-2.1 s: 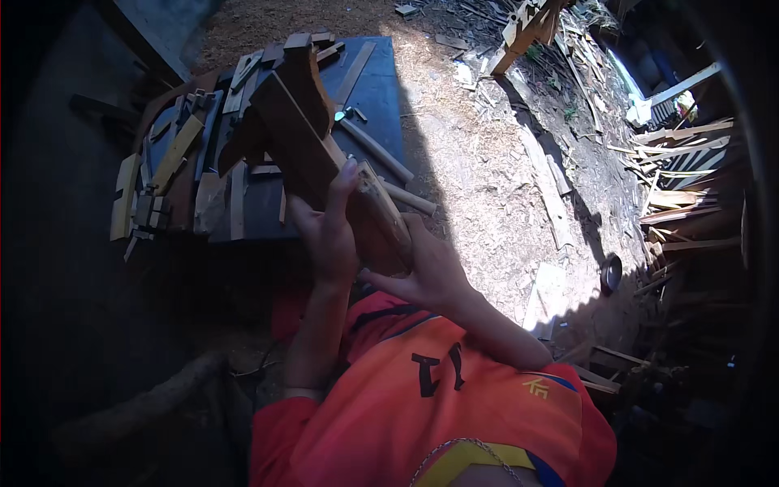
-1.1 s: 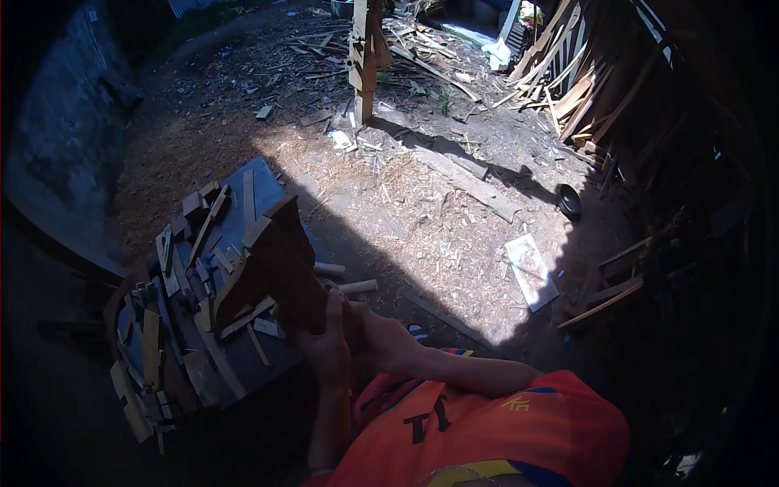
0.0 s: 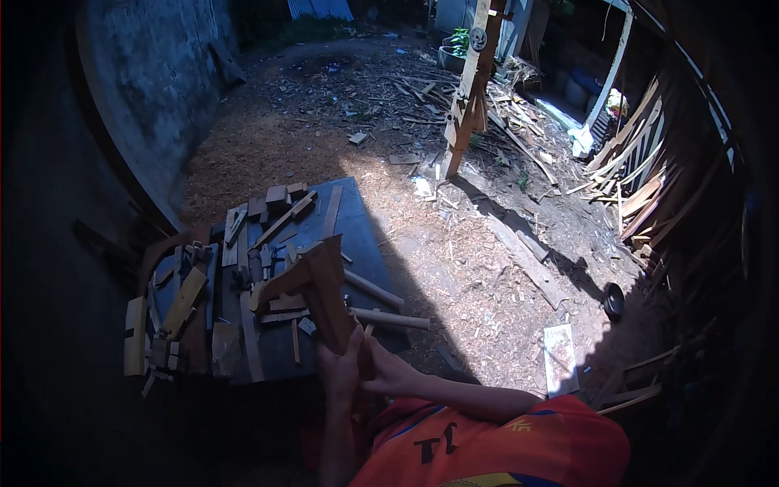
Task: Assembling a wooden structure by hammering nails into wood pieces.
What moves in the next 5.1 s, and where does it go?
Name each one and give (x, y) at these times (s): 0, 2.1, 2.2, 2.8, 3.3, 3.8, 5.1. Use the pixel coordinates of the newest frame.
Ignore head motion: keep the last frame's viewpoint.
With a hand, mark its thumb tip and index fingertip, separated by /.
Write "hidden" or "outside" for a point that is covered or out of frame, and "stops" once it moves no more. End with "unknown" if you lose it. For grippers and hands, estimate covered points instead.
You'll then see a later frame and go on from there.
wooden assembly with curved pieces: (326, 302) (373, 336) (372, 336) (380, 343) (390, 365) (396, 378) (422, 387)
left hand: (365, 330)/(343, 321) (378, 333)/(383, 324) (375, 332)/(383, 325) (365, 349)/(378, 332) (339, 403)/(306, 338) (235, 367)/(219, 347) (405, 414)/(398, 391)
right hand: (361, 384)/(360, 335) (400, 364)/(391, 353) (399, 363)/(391, 354) (423, 362)/(400, 363) (435, 366)/(413, 369) (431, 375)/(421, 377) (447, 374)/(440, 373)

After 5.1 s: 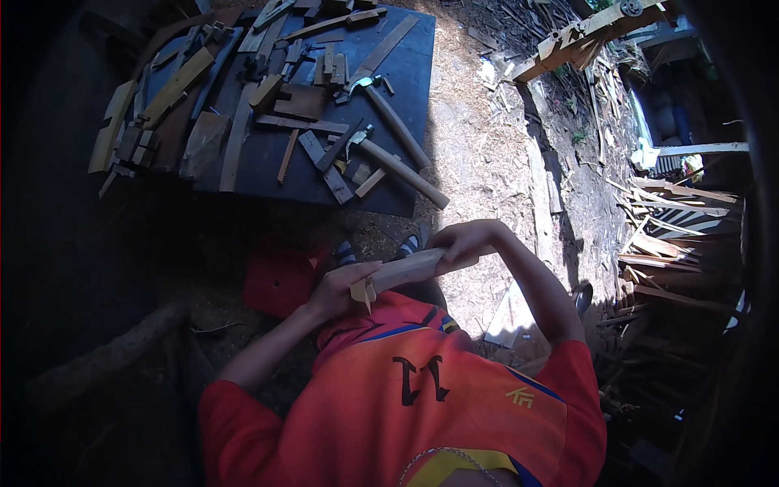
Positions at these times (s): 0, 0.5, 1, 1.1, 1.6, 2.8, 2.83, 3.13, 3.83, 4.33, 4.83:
wooden assembly with curved pieces: (408, 270) (408, 240) (413, 223) (407, 218) (409, 198) (408, 201) (407, 200) (408, 198) (399, 201) (408, 196) (413, 190)
claw hammer with wooden handle: (396, 167) (388, 159) (408, 132) (438, 135) (462, 224) (439, 216) (438, 217) (455, 209) (425, 220) (440, 204) (426, 227)
left hand: (375, 293)/(381, 263) (377, 273)/(377, 245) (380, 251)/(379, 230) (381, 244)/(379, 223) (378, 228)/(374, 210) (378, 228)/(376, 209) (379, 228)/(377, 208) (378, 228)/(375, 208) (379, 226)/(377, 206) (382, 226)/(379, 206) (388, 228)/(384, 207)
right hand: (442, 272)/(432, 263) (413, 183)/(421, 165) (416, 161)/(421, 156) (436, 174)/(437, 170) (453, 243)/(451, 244) (435, 233)/(441, 230) (433, 236)/(440, 233) (445, 225)/(451, 222) (419, 235)/(426, 224) (438, 226)/(442, 225) (430, 246)/(437, 243)

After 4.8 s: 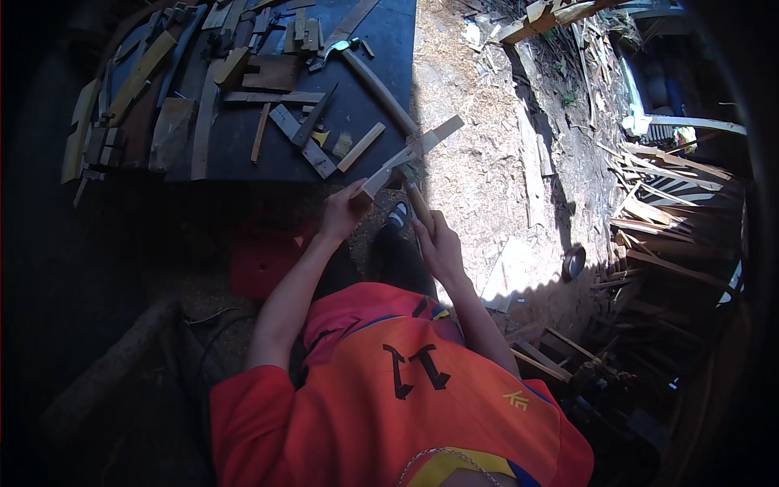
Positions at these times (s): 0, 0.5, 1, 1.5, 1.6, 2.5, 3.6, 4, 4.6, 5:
wooden assembly with curved pieces: (399, 159) (406, 159) (407, 158) (403, 164) (394, 171) (401, 170) (381, 209) (384, 186) (359, 120) (318, 145)
claw hammer with wooden handle: (417, 202) (416, 198) (416, 199) (454, 186) (427, 195) (430, 200) (363, 100) stops
left hand: (375, 201)/(369, 179) (375, 201)/(369, 179) (375, 206)/(369, 180) (376, 205)/(371, 180) (376, 205)/(370, 180) (375, 206)/(370, 185) (374, 243)/(354, 221) (372, 174)/(348, 160) (347, 150)/(329, 146) (311, 156)/(305, 143)
right hand: (421, 221)/(429, 216) (421, 217)/(427, 206) (423, 215)/(428, 205) (443, 213)/(452, 196) (428, 217)/(437, 201) (432, 219)/(435, 221) (405, 215)/(384, 184) (420, 205)/(407, 168) (394, 140)/(359, 108) (381, 118)/(349, 117)

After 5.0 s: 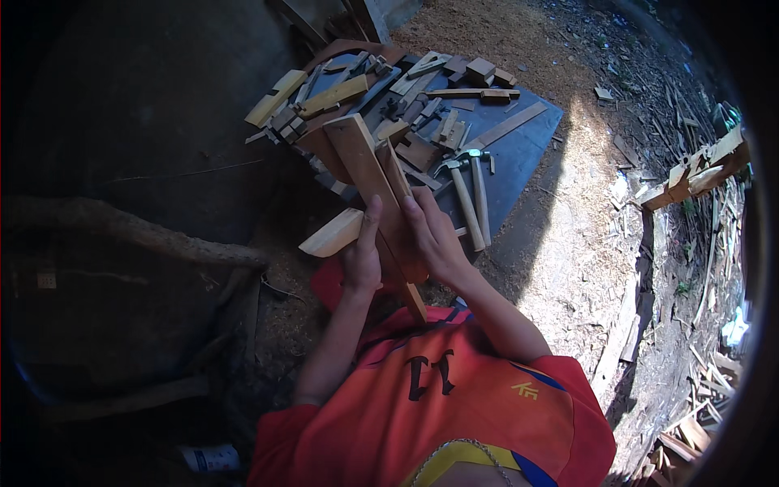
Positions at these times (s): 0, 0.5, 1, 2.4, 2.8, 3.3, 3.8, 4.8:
wooden assembly with curved pieces: (380, 201) (367, 195) (363, 201) (378, 206) (363, 207) (353, 207) (349, 207) (352, 217)
left hand: (370, 203)/(380, 199) (356, 207)/(373, 193) (363, 205)/(384, 194) (371, 214)/(381, 203) (386, 219)/(383, 185) (389, 220)/(383, 193) (390, 230)/(380, 203) (395, 267)/(393, 248)
right hand: (413, 201)/(409, 197) (396, 209)/(398, 202) (380, 218)/(403, 172) (404, 167)/(419, 145) (375, 167)/(393, 145) (356, 180)/(375, 152) (364, 182)/(381, 151) (379, 224)/(395, 187)

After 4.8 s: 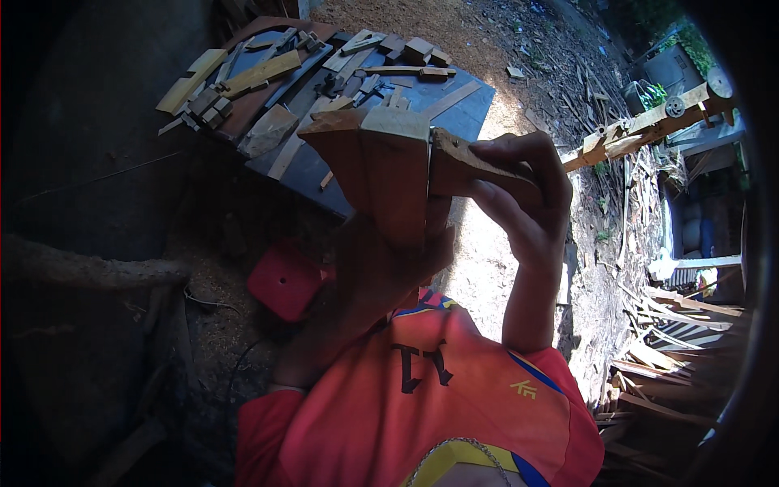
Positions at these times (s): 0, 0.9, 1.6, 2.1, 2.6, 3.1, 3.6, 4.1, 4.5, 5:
wooden assembly with curved pieces: (402, 189) (390, 157) (385, 227) (403, 230) (386, 252) (394, 254) (400, 255) (420, 237) (423, 233) (432, 233)
claw hammer with wooden handle: (442, 188) (442, 188) (442, 188) (442, 188) (442, 188) (419, 150) (469, 172) (494, 244) (507, 238) (514, 227)
left hand: (451, 240)/(434, 221) (435, 188)/(414, 152) (387, 229)/(408, 229) (403, 256)/(404, 237) (383, 263)/(384, 262) (404, 268)/(391, 261) (401, 270)/(396, 253) (416, 249)/(421, 227) (425, 246)/(426, 221) (438, 242)/(439, 225)
right hand: (470, 190)/(489, 151) (439, 179)/(534, 60) (429, 208)/(415, 125) (437, 231)/(437, 192) (421, 252)/(415, 213) (412, 184)/(424, 166) (453, 208)/(457, 203) (462, 280)/(468, 274) (457, 275)/(464, 270) (459, 269)/(464, 265)

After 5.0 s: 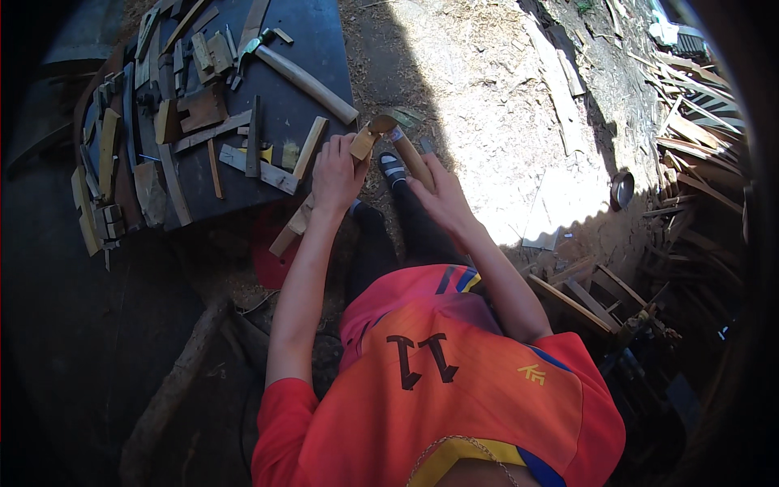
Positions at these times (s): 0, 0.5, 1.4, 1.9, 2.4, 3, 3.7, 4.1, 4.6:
claw hammer with wooden handle: (414, 162) (418, 161) (403, 159) (399, 162) (399, 153) (409, 159) (420, 162) stops

